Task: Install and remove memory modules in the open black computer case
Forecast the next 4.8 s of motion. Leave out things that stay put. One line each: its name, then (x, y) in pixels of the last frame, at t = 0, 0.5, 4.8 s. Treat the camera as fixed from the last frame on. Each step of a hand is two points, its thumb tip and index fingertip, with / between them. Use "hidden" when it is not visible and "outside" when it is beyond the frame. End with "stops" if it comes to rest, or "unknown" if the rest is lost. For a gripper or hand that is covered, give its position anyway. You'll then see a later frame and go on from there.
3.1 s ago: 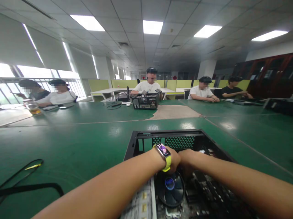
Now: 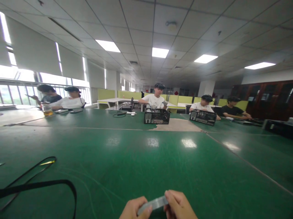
right hand: (166, 189)/(165, 209) (163, 201)/(165, 216) (191, 172)/(194, 169)

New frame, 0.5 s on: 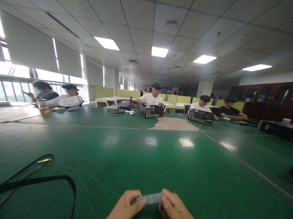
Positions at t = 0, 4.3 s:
left hand: (149, 199)/(139, 210) (178, 171)/(177, 174)
right hand: (161, 197)/(163, 212) (189, 170)/(192, 167)

